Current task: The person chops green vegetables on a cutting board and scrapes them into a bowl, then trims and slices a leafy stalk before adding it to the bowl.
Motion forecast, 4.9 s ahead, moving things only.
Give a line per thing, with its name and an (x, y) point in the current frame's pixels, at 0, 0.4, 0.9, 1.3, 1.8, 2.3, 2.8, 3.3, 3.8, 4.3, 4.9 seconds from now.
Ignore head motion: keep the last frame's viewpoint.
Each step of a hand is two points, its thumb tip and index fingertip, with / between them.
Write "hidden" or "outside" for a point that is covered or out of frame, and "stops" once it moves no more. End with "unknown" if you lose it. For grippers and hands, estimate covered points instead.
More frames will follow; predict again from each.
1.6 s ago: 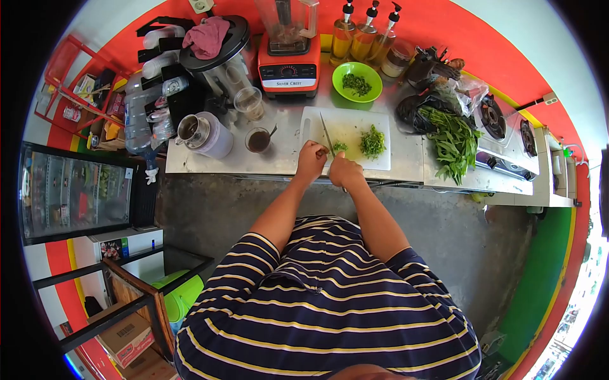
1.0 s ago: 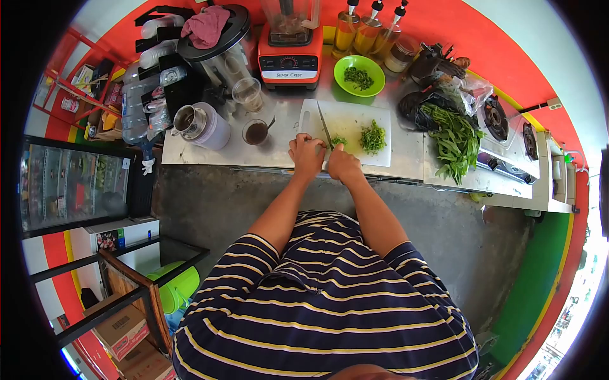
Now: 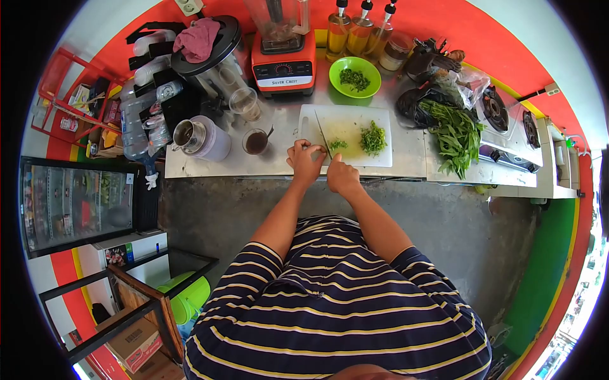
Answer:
kitchen knife: (325, 143) (324, 141) (325, 142) (324, 151) (362, 146) (352, 153) (395, 147) (406, 129) (394, 111) (375, 92) (373, 77)
white cutting board: (344, 136) (344, 136) (344, 136) (344, 136) (346, 136) (350, 143) (364, 153) (363, 154) (353, 115) (352, 105) (351, 103)
pile of chopped greens: (372, 139) (372, 139) (372, 139) (372, 139) (375, 139) (378, 142) (393, 143) (382, 125) (370, 87) (362, 81) (358, 71)
left hand: (324, 153)/(322, 149) (324, 153)/(322, 149) (323, 154)/(321, 150) (315, 150)/(315, 144) (305, 139)/(296, 138) (310, 151)/(301, 149) (330, 174)/(339, 164) (352, 203)/(352, 184) (349, 157)/(347, 141) (347, 136)/(349, 131) (346, 129)/(349, 127)
right hand: (334, 173)/(340, 162) (334, 171)/(340, 160) (334, 170)/(339, 158) (332, 174)/(340, 167) (360, 167)/(369, 166) (363, 175)/(366, 170) (410, 170)/(411, 163) (425, 156)/(421, 143) (414, 120)/(406, 108) (400, 93)/(393, 88) (386, 79)/(380, 78)

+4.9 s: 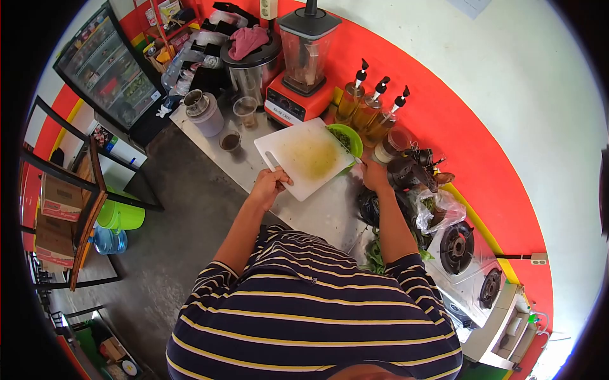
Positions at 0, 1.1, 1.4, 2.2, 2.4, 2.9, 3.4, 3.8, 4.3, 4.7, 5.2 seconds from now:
kitchen knife: (352, 154) (331, 160) (344, 155) (347, 150) (344, 144) (344, 148) (353, 168) (347, 141) (345, 161) (351, 156) (351, 162)
white cutting board: (304, 158) (297, 159) (295, 158) (297, 163) (300, 169) (313, 173) (307, 166) (306, 172) (305, 170) (304, 164) (296, 165)
left hand: (285, 174)/(287, 174) (273, 174)/(277, 172) (272, 174)/(276, 172) (267, 173)/(277, 169) (268, 164)/(275, 170) (285, 167)/(288, 177) (279, 162)/(281, 173) (276, 166)/(284, 173) (275, 165)/(285, 170) (278, 159)/(281, 168) (267, 160)/(274, 165)
right hand: (361, 162)/(359, 158) (348, 173)/(348, 168) (356, 169)/(356, 165) (361, 165)/(360, 166) (358, 154)/(352, 161) (354, 154)/(349, 169) (364, 183)/(365, 193) (357, 164)/(362, 152) (355, 187)/(357, 172) (369, 176)/(372, 166) (366, 179)/(366, 170)

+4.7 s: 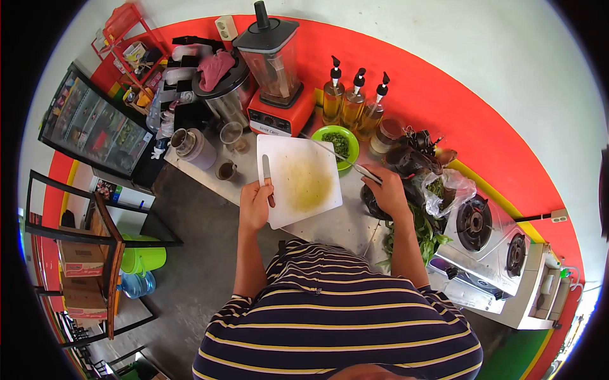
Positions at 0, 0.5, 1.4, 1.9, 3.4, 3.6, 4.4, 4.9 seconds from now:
kitchen knife: (344, 160) (347, 165) (363, 241) (358, 236) (347, 232) stops
white cutting board: (299, 180) (291, 182) (318, 235) (322, 216) (316, 211) stops
left hand: (270, 183)/(276, 191) (261, 186)/(269, 190) (285, 229)/(293, 232) (284, 208)/(289, 205) (320, 204)/(327, 205) (349, 205)/(355, 204) (402, 209)/(402, 204) (411, 203)/(408, 199)
right hand: (367, 177)/(368, 165) (364, 179)/(363, 169) (368, 259)/(373, 252) (348, 262)/(360, 251) (353, 270)/(364, 265) (379, 255)/(389, 249) (419, 230)/(427, 222) (421, 224)/(434, 216)

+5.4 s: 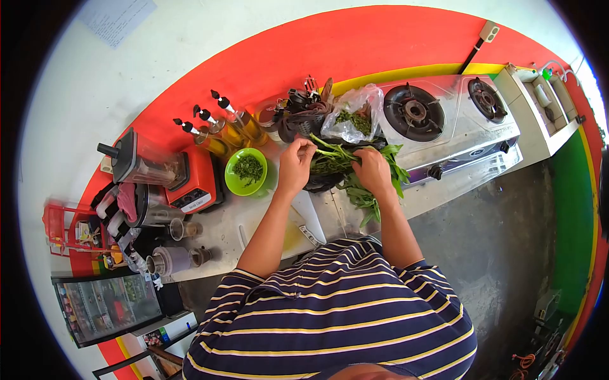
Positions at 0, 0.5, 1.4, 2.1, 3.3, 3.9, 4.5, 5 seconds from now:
kitchen knife: (309, 219) (309, 219) hidden hidden (302, 237) (296, 230) (281, 252) (282, 254)
leafy green stalk: (338, 154) (331, 161) (352, 158) (243, 199) (261, 229) stops
left hand: (315, 144)/(312, 146) (298, 132)/(301, 136) (346, 151)/(349, 144) (233, 192)/(238, 188) (252, 249)/(253, 247) (249, 239)/(253, 238) (251, 246)/(253, 247) (266, 244)/(271, 246)
right hand: (355, 159)/(355, 152) (364, 151)/(364, 144) (349, 161)/(348, 155) (271, 207)/(270, 198) (296, 252)/(307, 249) (296, 258)/(302, 257) (283, 266)/(291, 262) (286, 270)/(294, 265)

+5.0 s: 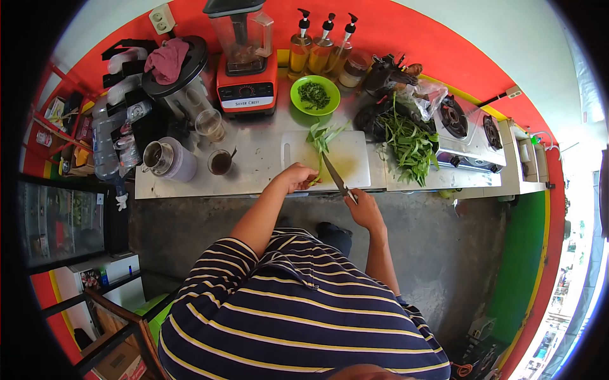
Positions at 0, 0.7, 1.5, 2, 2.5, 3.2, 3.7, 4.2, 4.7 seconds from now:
kitchen knife: (339, 180) (352, 155) (324, 126) (322, 111) (303, 103) (297, 106) (296, 112) (327, 119) (306, 138)
leafy green stalk: (320, 152) (334, 121) (354, 113) (351, 111) (329, 105) (310, 109) (292, 124) (306, 130) (307, 123)
left hand: (317, 169)/(320, 173) (335, 144)/(342, 140) (329, 129)/(334, 129) (328, 129)/(333, 123) (315, 127)/(313, 132) (300, 131)/(297, 134) (302, 132)/(303, 136) (294, 134)/(298, 137) (308, 137)/(311, 141)
right hand: (347, 195)/(350, 193) (364, 173)/(361, 167) (339, 149)/(346, 130) (335, 138)/(340, 121) (318, 126)/(322, 117) (306, 124)/(306, 120) (307, 132)/(311, 117) (329, 134)/(326, 127) (316, 155)/(314, 143)

